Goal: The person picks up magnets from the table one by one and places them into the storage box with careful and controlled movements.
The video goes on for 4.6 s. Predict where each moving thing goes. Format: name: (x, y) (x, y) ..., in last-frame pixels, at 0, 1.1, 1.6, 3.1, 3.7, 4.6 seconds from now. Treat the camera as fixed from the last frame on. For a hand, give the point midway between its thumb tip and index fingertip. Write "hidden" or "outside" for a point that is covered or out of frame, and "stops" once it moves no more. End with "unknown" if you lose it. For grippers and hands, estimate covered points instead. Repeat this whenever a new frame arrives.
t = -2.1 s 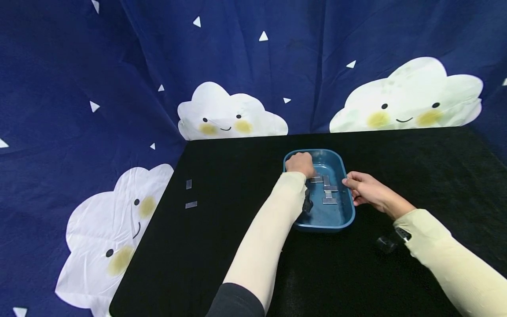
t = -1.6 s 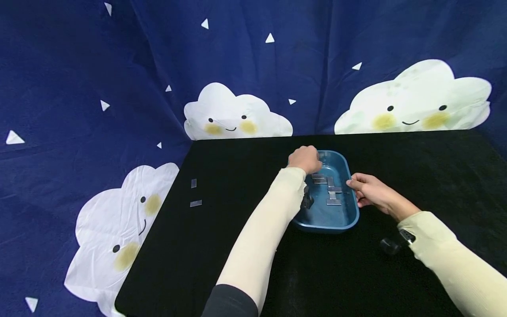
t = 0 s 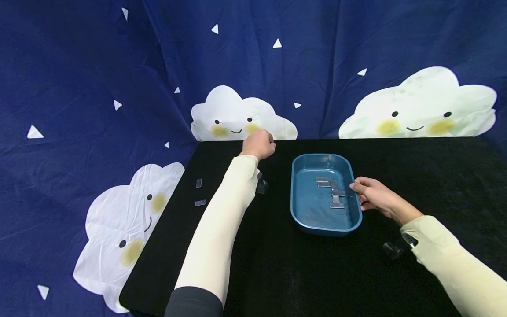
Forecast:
small silver rectangular magnet: (200, 203) (200, 203) (200, 203) (201, 203) (201, 203) (214, 188)
left hand: (275, 147) (208, 176) (197, 188) (198, 204) (199, 208) (211, 193)

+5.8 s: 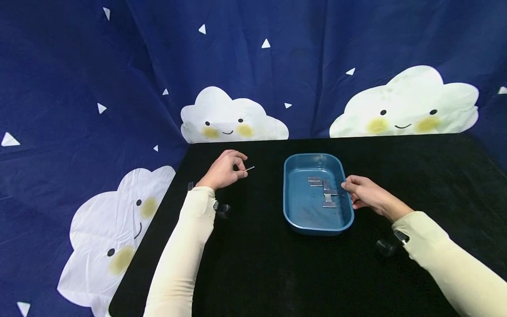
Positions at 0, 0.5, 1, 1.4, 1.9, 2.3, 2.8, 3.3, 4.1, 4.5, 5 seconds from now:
small silver rectangular magnet: (250, 168) (279, 165) (305, 167) (314, 172) (316, 185) (317, 186) (318, 189) stops
left hand: (247, 175) (274, 169) (300, 172) (309, 176) (311, 186) (310, 188) (313, 189) (312, 188) (314, 186) (313, 185) (307, 169)

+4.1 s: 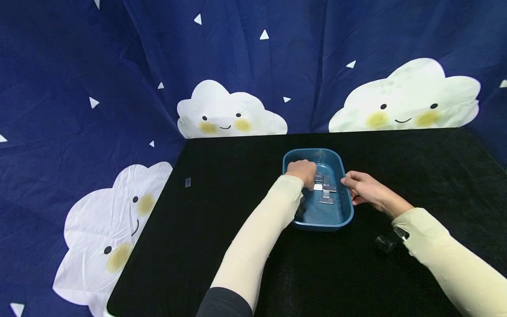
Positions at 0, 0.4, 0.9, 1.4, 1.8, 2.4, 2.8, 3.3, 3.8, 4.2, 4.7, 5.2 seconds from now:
left hand: (313, 182) (312, 181) (306, 165) (292, 153) (271, 150) (224, 148) (202, 155) (180, 179) (185, 186) (189, 186) stops

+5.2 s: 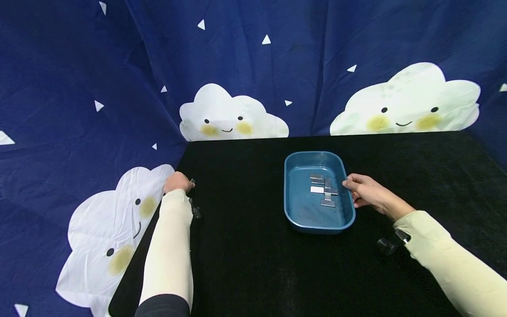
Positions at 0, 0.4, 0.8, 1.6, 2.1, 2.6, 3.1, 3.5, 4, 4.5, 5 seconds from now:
small silver rectangular magnet: (193, 181) (192, 181) (195, 174) (206, 159) (226, 147) (264, 140) (304, 150) (315, 174) (317, 185) (315, 194) (317, 199)
left hand: (191, 185) (191, 184) (195, 177) (207, 162) (228, 152) (264, 143) (304, 155) (312, 176) (313, 187) (313, 193) (316, 196)

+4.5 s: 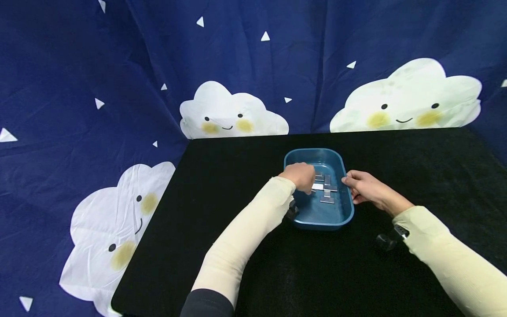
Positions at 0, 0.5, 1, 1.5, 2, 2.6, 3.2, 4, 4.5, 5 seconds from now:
blue plastic storage box: (318, 188) (318, 188) (318, 188) (318, 188) (318, 188) (318, 188) (318, 188) (317, 188) (314, 182) (313, 175)
small silver rectangular magnet: (318, 187) (318, 187) (318, 187) (318, 187) (318, 187) (318, 187) (318, 187) (318, 187) (307, 180) (307, 173)
left hand: (313, 190) (315, 192) (315, 193) (318, 195) (317, 187) (294, 154) (266, 164) (264, 177) (261, 180) (260, 181)
right hand: (345, 181) (345, 181) (345, 180) (345, 180) (345, 180) (344, 181) (342, 183) (343, 185) (341, 179) (340, 171)

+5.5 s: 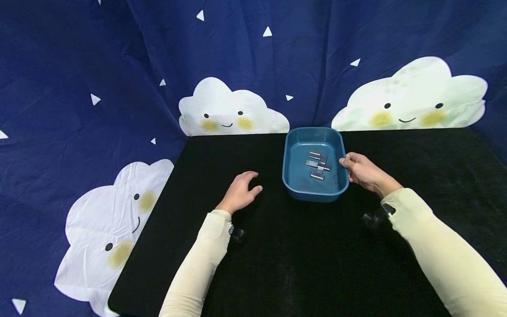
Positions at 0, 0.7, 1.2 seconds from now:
blue plastic storage box: (315, 164) (312, 154) hidden
small silver rectangular magnet: (311, 163) (309, 153) hidden
small silver rectangular magnet: (318, 176) (314, 165) hidden
right hand: (342, 160) (338, 150) unknown

